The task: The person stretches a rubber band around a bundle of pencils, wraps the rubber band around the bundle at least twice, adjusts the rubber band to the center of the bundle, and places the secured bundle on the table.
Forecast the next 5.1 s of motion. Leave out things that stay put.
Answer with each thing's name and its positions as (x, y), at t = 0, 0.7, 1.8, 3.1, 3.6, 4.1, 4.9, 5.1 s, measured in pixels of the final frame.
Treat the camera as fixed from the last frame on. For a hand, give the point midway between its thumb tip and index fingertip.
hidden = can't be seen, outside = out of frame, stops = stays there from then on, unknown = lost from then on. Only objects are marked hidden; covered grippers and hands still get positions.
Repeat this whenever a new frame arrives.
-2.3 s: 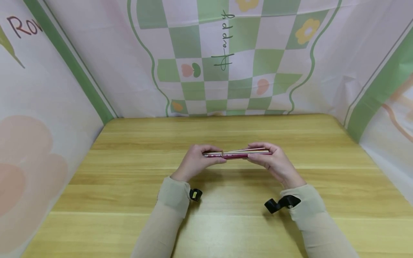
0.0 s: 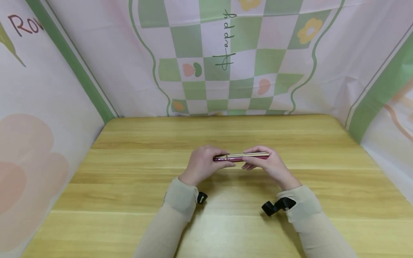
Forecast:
bundle of pencils: (240, 157) (239, 159) (237, 155) (237, 155) (237, 156) (236, 153) (232, 157) (231, 159)
tan rubber band: (226, 158) (226, 160) (232, 156) (237, 155) (237, 156) (235, 153) (232, 157) (231, 158)
left hand: (241, 160) (242, 163) (232, 158) (228, 148) (228, 148) (221, 148) (219, 154) (219, 156)
right hand: (252, 156) (250, 158) (254, 153) (265, 148) (265, 148) (268, 147) (261, 155) (261, 156)

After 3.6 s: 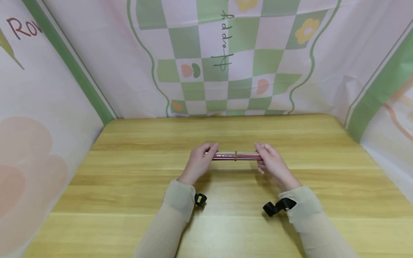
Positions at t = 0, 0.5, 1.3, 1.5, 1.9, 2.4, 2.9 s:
bundle of pencils: (236, 156) (235, 153) (231, 157) (230, 159) stops
left hand: (227, 148) (220, 148) (219, 154) (219, 157) stops
right hand: (264, 148) (266, 147) (260, 155) stops

